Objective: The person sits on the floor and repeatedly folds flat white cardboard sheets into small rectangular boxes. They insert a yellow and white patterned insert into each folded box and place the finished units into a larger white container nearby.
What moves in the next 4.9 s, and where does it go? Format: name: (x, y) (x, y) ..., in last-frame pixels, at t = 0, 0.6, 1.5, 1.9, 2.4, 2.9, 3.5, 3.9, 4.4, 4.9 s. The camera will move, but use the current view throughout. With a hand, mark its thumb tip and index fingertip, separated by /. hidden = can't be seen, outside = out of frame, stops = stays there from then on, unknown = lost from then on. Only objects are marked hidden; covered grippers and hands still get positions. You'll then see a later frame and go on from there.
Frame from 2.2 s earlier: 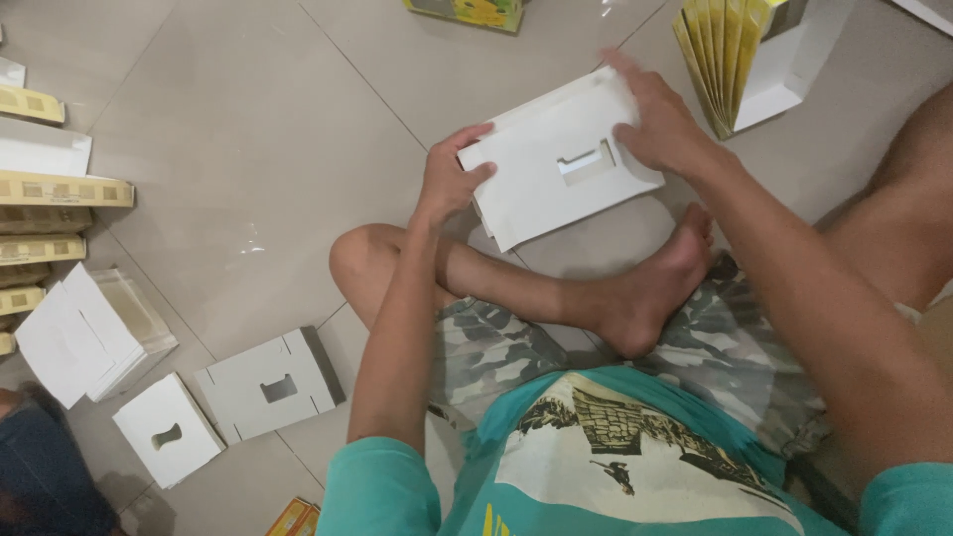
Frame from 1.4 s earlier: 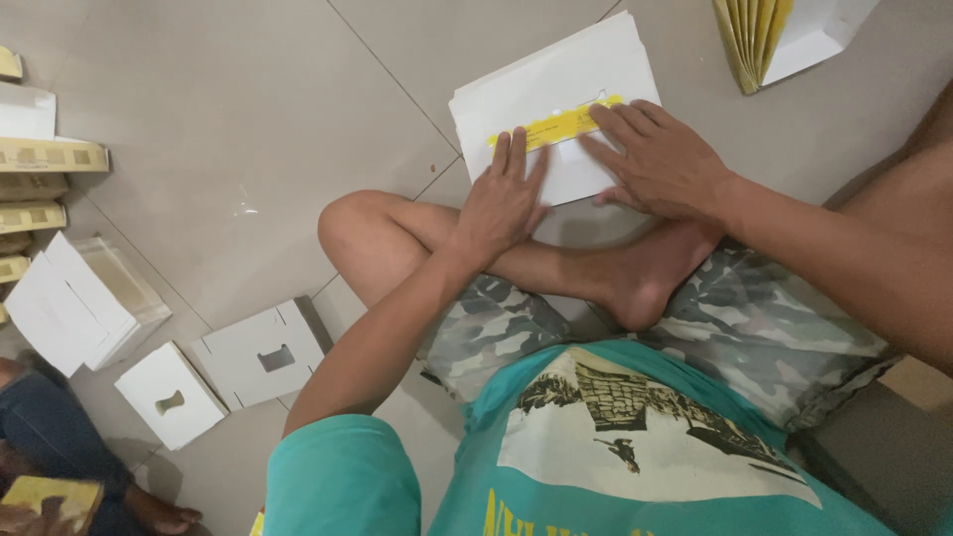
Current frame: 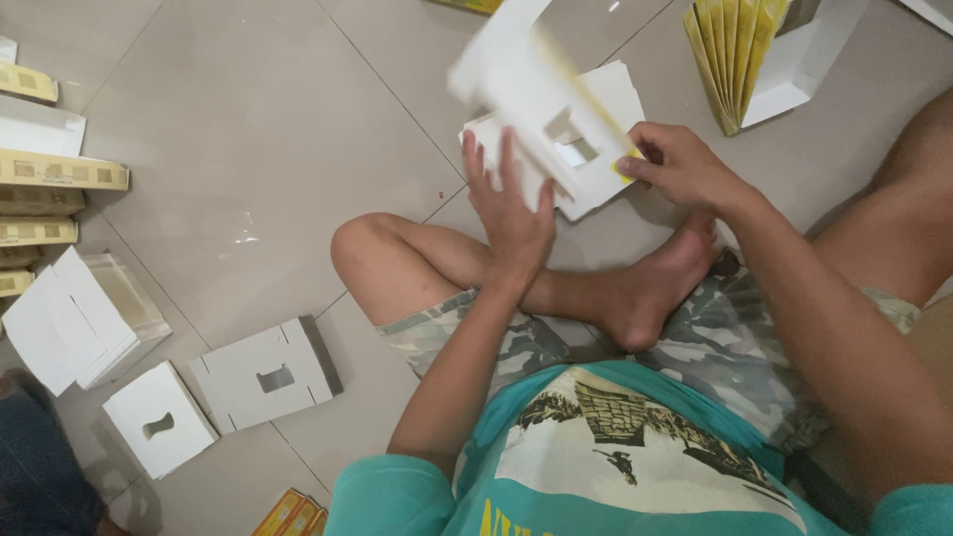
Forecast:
yellow and white cardboard box: (539, 107) (590, 113) (496, 119) (509, 134) (557, 193) (548, 193) (585, 211) (567, 134) (536, 148) (576, 150)
left hand: (550, 181)/(525, 133) (528, 182)/(520, 165) (591, 220)/(575, 199) (563, 198)/(561, 171) (581, 219)/(572, 201) (584, 227)/(574, 211) (532, 206)/(526, 140) (563, 245)/(546, 169) (476, 180)/(531, 150) (521, 194)/(511, 180)
right hand: (625, 164)/(624, 155) (587, 190)/(617, 144) (594, 215)/(592, 210) (578, 217)/(585, 183) (611, 207)/(618, 179) (593, 228)/(602, 211) (625, 243)/(630, 199) (656, 177)/(645, 157) (571, 241)/(561, 239) (588, 219)/(599, 196)

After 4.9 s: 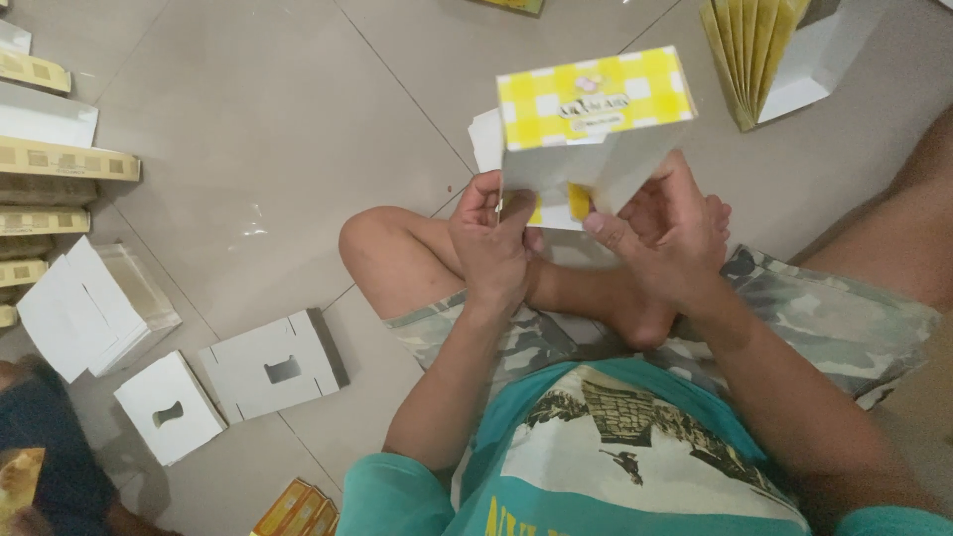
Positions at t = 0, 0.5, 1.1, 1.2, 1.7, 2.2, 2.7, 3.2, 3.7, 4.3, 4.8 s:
yellow and white cardboard box: (588, 146) (519, 115) (496, 169) (504, 150) (566, 193) (555, 197) (569, 195) (727, 134) (830, 32) (822, 14) (819, 29)
yellow and white cardboard box: (485, 137) (485, 137) (485, 137) (485, 137) (485, 137) (485, 137) (485, 137) (485, 137) (485, 137) (485, 137) (574, 132)
left hand: (531, 191)/(521, 176) (601, 222)/(594, 209) (581, 229)/(556, 185) (574, 217)/(555, 181) (589, 223)/(586, 199) (584, 232)/(575, 216) (538, 196)/(564, 196) (609, 153)/(643, 124) (789, 79)/outside outside (534, 178)/(469, 158)
right hand: (599, 217)/(611, 194) (613, 200)/(613, 191) (597, 236)/(590, 216) (581, 240)/(585, 200) (608, 218)/(628, 171) (601, 234)/(604, 219) (591, 210)/(580, 174) (613, 202)/(641, 136) (778, 106)/(798, 86) (771, 109)/(784, 77) (639, 142)/(665, 100)

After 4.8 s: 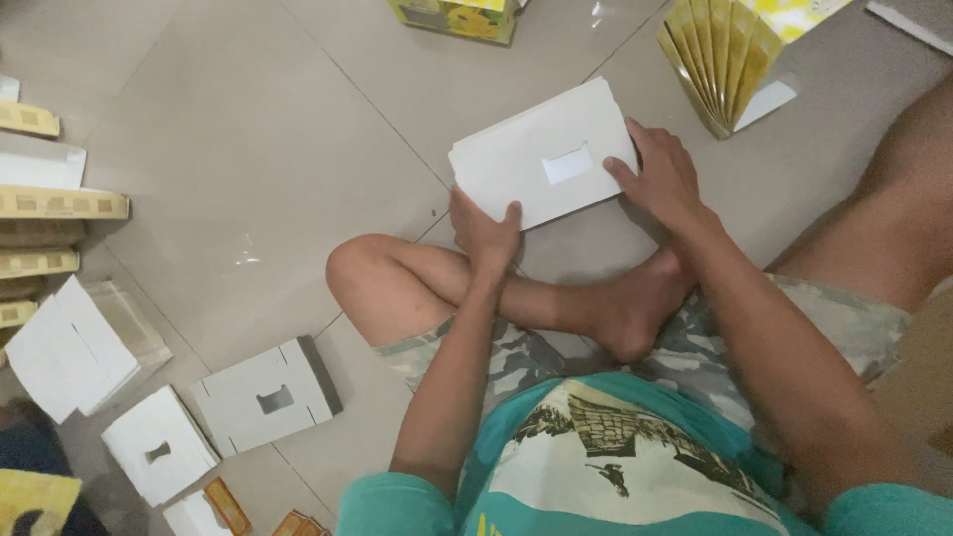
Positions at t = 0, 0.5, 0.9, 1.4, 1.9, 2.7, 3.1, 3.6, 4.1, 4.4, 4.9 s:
yellow and white cardboard box: (545, 158) (537, 166) (546, 181) (541, 185) (550, 194) (540, 176) (534, 175) (552, 186) (565, 177) (533, 117) (594, 114)
left hand: (514, 200)/(450, 183) (530, 194)/(499, 162) (490, 172)/(496, 147) (509, 197)/(514, 181) (525, 241)/(532, 224) (533, 204)/(521, 192) (516, 195)/(509, 167) (509, 191)/(528, 163) (581, 201)/(566, 153) (533, 186)/(511, 144) (529, 188)/(517, 172)
right hand: (611, 162)/(634, 121) (568, 182)/(577, 141) (582, 142)/(561, 103) (564, 186)/(570, 166) (599, 215)/(591, 200) (543, 204)/(565, 183) (537, 199)/(540, 138) (593, 191)/(600, 114) (624, 152)/(616, 123) (610, 168)/(607, 164) (572, 206)/(602, 147)

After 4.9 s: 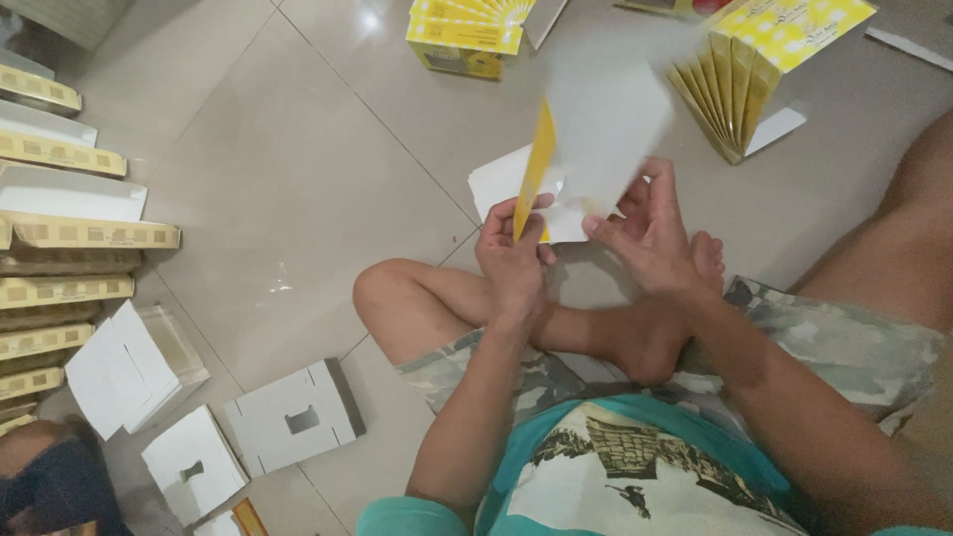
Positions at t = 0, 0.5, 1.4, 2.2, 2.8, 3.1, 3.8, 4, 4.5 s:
yellow and white cardboard box: (596, 141) (521, 133) (515, 169) (553, 231) (588, 239) (607, 223) (545, 192) (608, 160) (530, 160)
left hand: (542, 211)/(530, 197) (592, 245)/(586, 233) (563, 237)/(565, 216) (585, 263)/(573, 249) (525, 237)/(524, 222) (607, 288)/(554, 187) (527, 254)/(572, 229) (537, 261)/(553, 222) (549, 258)/(494, 218)
right hand: (582, 226)/(609, 172) (602, 227)/(607, 215) (585, 245)/(583, 213) (607, 253)/(602, 247) (630, 238)/(626, 175) (641, 259)/(653, 235) (582, 282)/(573, 293) (622, 244)/(613, 260) (589, 256)/(603, 227)

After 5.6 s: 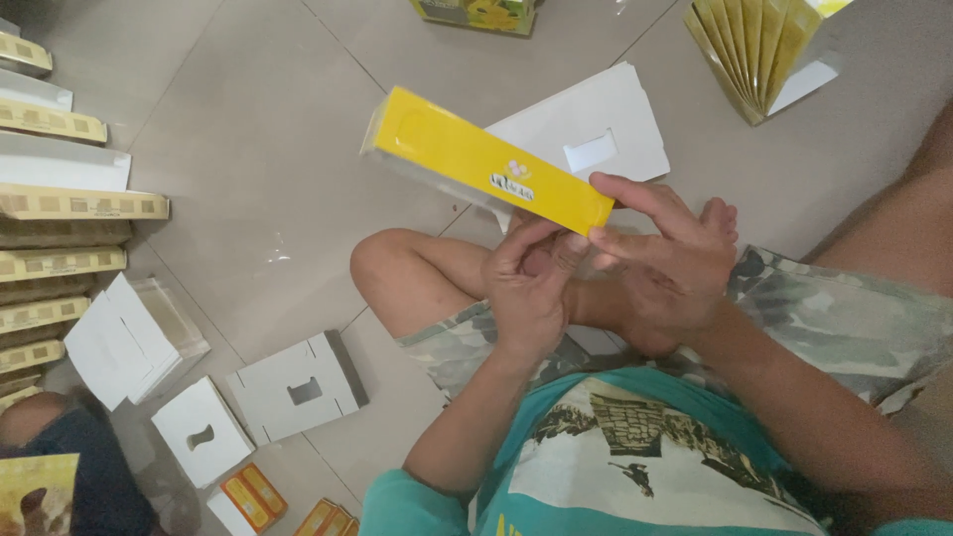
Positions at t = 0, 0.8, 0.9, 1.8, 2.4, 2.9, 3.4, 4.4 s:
yellow and white cardboard box: (488, 164) (544, 223) (539, 224) (600, 107) outside outside (858, 8) (854, 27)
yellow and white cardboard box: (581, 134) (581, 134) (581, 134) (581, 134) (581, 134) (581, 134) (581, 134) (551, 149)
left hand: (571, 238)/(559, 206) (570, 248)/(560, 233) (573, 254)/(561, 241) (575, 199)/(558, 160) (812, 55)/outside (810, 60)/outside (808, 8)/outside (550, 183)/(519, 155)
right hand: (594, 258)/(599, 232) (613, 231)/(598, 225) (607, 241)/(593, 237) (599, 218)/(603, 216) (808, 97)/(828, 71) (779, 90)/(801, 60) (768, 114)/(774, 65) (585, 176)/(596, 135)

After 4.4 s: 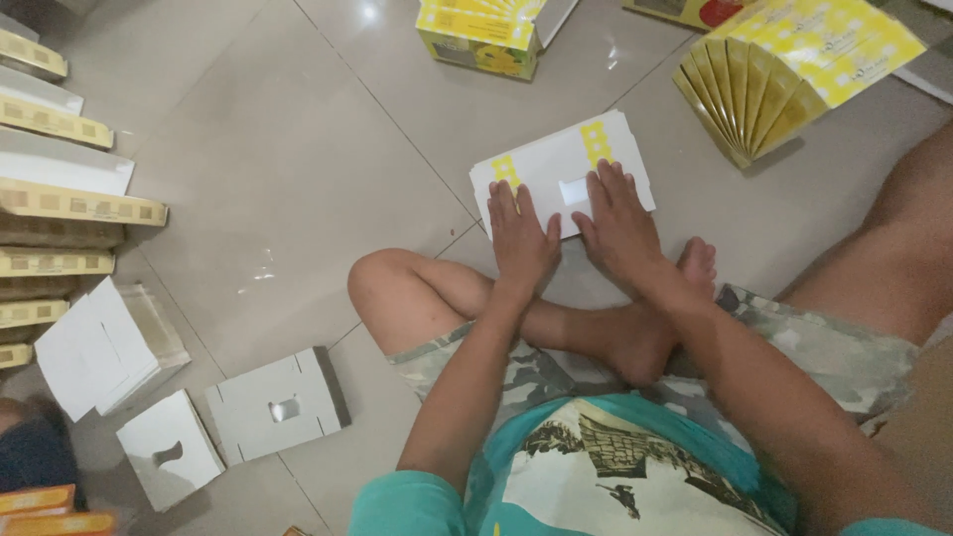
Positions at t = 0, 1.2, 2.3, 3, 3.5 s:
yellow and white cardboard box: (560, 179) (576, 212) (577, 165) (620, 215) (566, 123)
left hand: (549, 215)/(521, 188) (559, 283)/(563, 228) (568, 215)/(540, 167) (537, 224)/(535, 217) (599, 262)/(599, 249)
right hand: (582, 211)/(593, 174) (597, 262)/(584, 220) (632, 189)/(637, 186) (582, 244)/(602, 210) (605, 230)/(621, 219)

